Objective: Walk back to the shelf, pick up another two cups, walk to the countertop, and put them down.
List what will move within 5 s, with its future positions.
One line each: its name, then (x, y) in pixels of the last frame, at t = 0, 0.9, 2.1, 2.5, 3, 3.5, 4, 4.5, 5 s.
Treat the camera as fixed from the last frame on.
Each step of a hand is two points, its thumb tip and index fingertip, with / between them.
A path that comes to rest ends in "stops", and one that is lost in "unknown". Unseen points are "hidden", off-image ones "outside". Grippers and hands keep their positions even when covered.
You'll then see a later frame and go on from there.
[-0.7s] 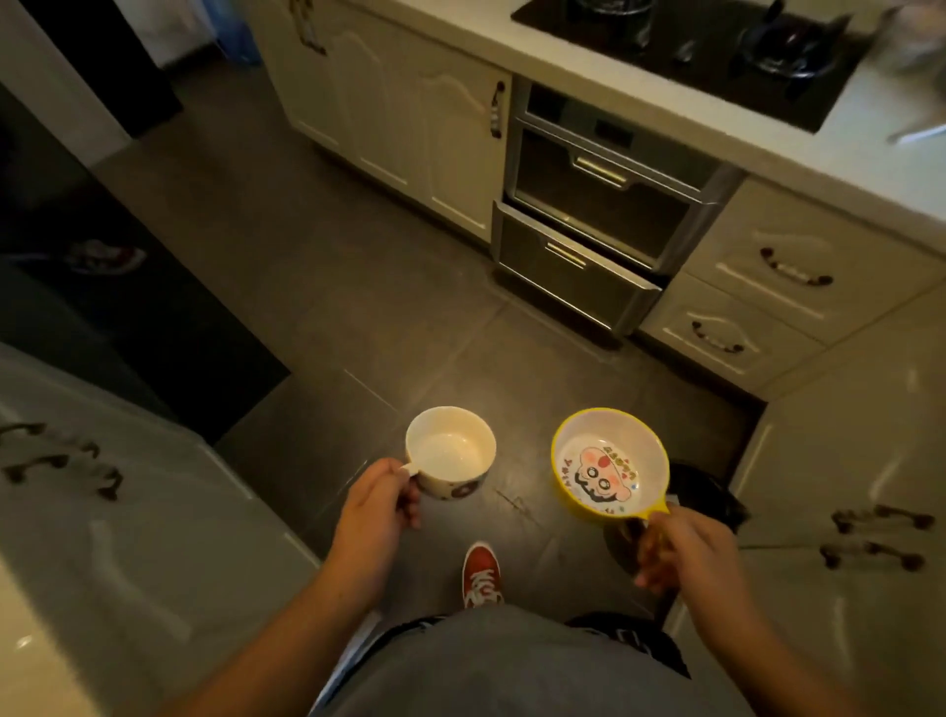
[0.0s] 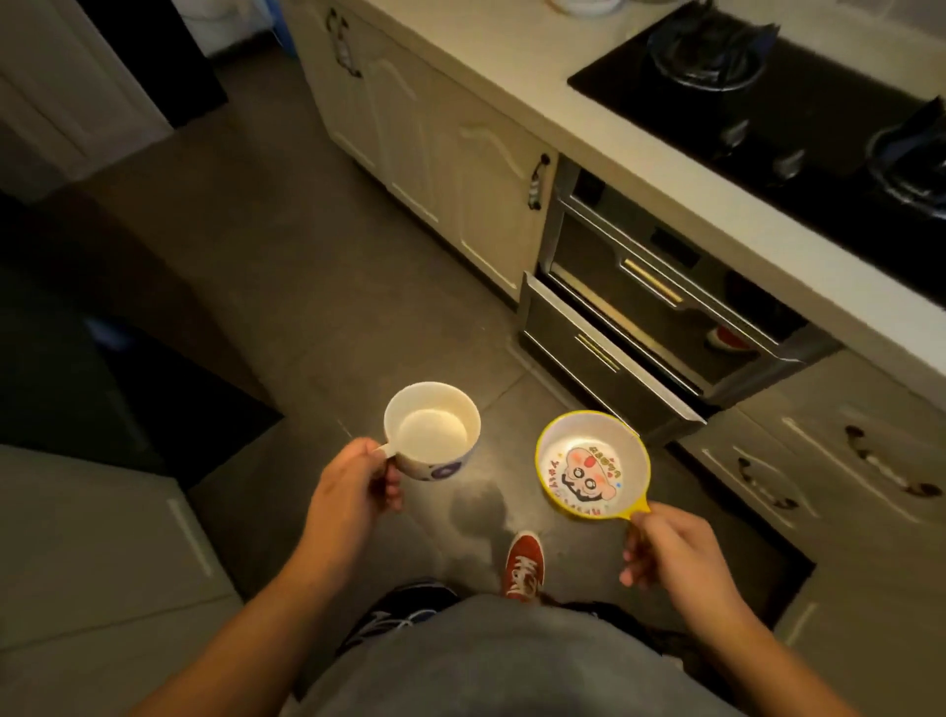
white mug with handle: (432, 430) (250, 182) (180, 17) outside outside outside outside outside outside
yellow cartoon cup with handle: (593, 466) (381, 171) outside outside outside outside outside outside outside
left hand: (384, 455)/(390, 476) (207, 196)/(219, 200) (146, 22)/(155, 17) outside outside outside outside outside outside
right hand: (631, 515)/(626, 547) (411, 183)/(413, 205) (290, 8)/(284, 9) outside outside outside outside outside outside

